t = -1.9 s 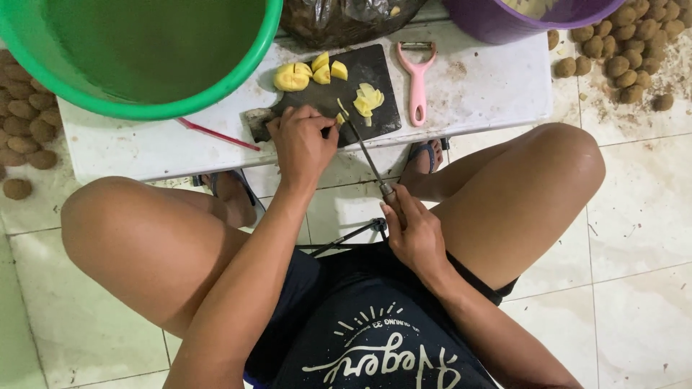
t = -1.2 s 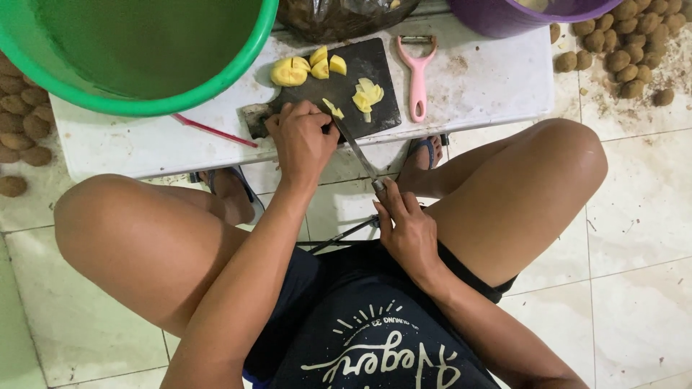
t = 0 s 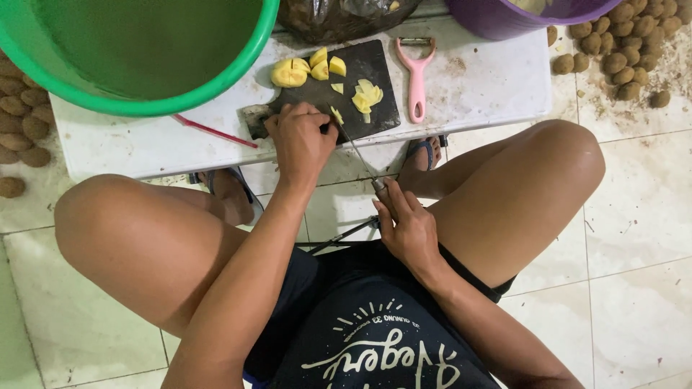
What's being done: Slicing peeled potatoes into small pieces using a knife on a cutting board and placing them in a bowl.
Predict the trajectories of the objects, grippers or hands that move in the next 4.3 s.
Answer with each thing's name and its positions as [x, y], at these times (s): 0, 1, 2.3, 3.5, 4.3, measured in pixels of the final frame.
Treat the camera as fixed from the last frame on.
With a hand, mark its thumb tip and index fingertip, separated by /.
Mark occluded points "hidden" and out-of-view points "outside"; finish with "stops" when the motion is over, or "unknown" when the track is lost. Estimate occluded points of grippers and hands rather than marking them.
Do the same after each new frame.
kitchen knife: [367, 166] [378, 166] [414, 142] [422, 151] [400, 160]
peeled potato wedge: [320, 70] [320, 70] [320, 70] [344, 96] [336, 118]
left hand: [330, 124]/[330, 119] [334, 117]/[336, 113] [382, 135]/[394, 115] [347, 102]/[342, 93] [334, 124]/[339, 112]
right hand: [376, 202]/[384, 178] [384, 203]/[395, 180] [424, 182]/[429, 154] [439, 202]/[449, 171] [406, 201]/[418, 172]

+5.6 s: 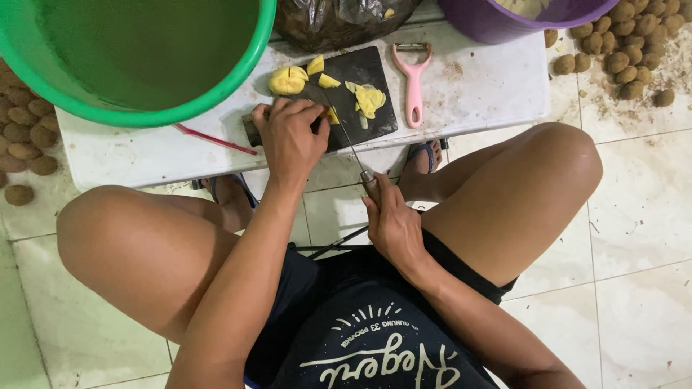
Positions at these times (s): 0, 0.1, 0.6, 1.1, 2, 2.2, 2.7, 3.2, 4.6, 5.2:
kitchen knife: [357, 158] [357, 159] [357, 159] [364, 162] [354, 159] [358, 157] [368, 164] [359, 161] [381, 164] [400, 145]
left hand: [326, 114]/[324, 109] [325, 115]/[323, 109] [324, 119]/[323, 109] [323, 118]/[325, 113] [320, 118]/[320, 106] [325, 117]/[328, 112] [324, 118]/[326, 113] [322, 117]/[322, 113] [326, 118]/[327, 114] [391, 145]/[379, 128]
right hand: [367, 197]/[376, 173] [367, 198]/[376, 174] [364, 198]/[376, 172] [371, 197]/[380, 171] [363, 197]/[374, 171] [365, 191]/[375, 165] [375, 198]/[382, 174] [371, 198]/[379, 173] [399, 198]/[402, 180] [417, 186]/[421, 161]

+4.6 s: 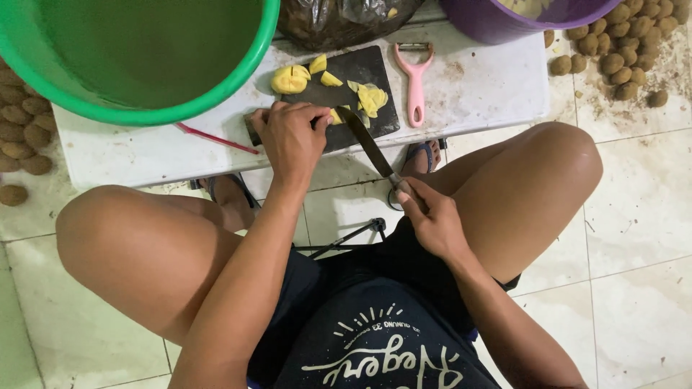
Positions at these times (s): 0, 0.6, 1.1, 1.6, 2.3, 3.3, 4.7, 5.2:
kitchen knife: [382, 164] [401, 146] [427, 157] [368, 161] [363, 162] [384, 172] [364, 158] [384, 168]
left hand: [327, 118]/[328, 114] [392, 145]/[380, 128] [361, 121]/[353, 93] [324, 122]/[324, 113] [320, 122]/[323, 113] [324, 119]/[327, 114] stops
right hand: [400, 198]/[403, 180] [418, 187]/[423, 162] [443, 199]/[456, 172] [381, 196]/[387, 170] [376, 196]/[380, 169] [395, 207]/[400, 185] [377, 192]/[379, 166] [397, 204]/[402, 182]

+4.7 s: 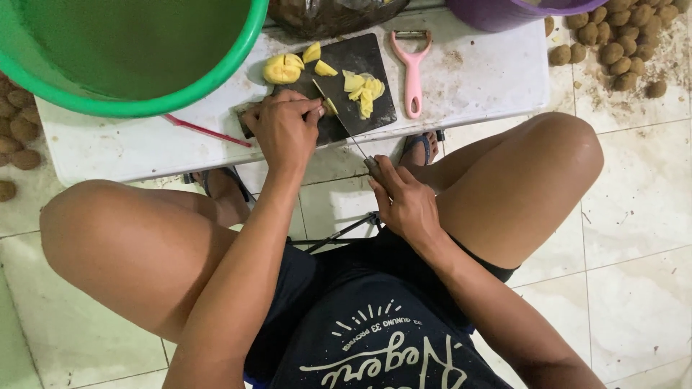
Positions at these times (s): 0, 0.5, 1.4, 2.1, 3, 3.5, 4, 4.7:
kitchen knife: [359, 148] [379, 158] [369, 154] [376, 148] [380, 146] [391, 142] [421, 149] [371, 157]
left hand: [315, 108]/[320, 102] [319, 111]/[320, 107] [318, 110]/[321, 96] [322, 110]/[329, 93] [332, 116]/[333, 94] [368, 122]/[368, 109] [353, 115]/[342, 88] [323, 108]/[323, 102]
right hand: [372, 183]/[375, 156] [392, 195]/[397, 173] [379, 188]/[385, 161] [385, 186]/[395, 160] [386, 184]/[397, 157] [400, 181]/[411, 156] [426, 193]/[442, 166] [381, 192]/[392, 172]

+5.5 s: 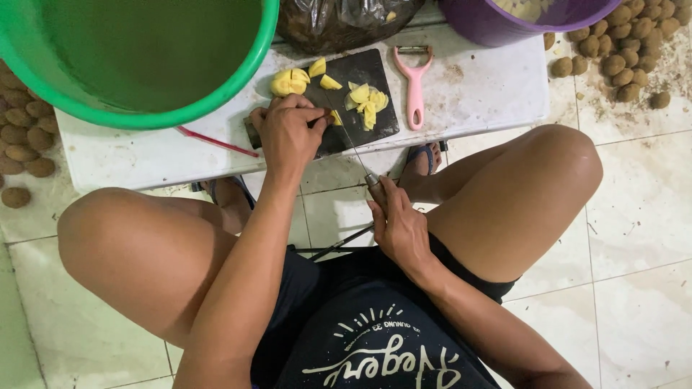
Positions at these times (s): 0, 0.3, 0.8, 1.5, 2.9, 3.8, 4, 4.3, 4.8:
kitchen knife: [361, 162] [361, 162] [361, 163] [364, 164] [364, 167] [374, 173] [377, 170] [372, 169] [365, 169]
right hand: [370, 201]/[380, 177] [369, 201]/[380, 178] [371, 201]/[381, 178] [373, 198]/[383, 173] [374, 203]/[382, 178] [381, 206]/[392, 180] [389, 208]/[393, 186] [383, 204]/[389, 178] [375, 204]/[382, 178]

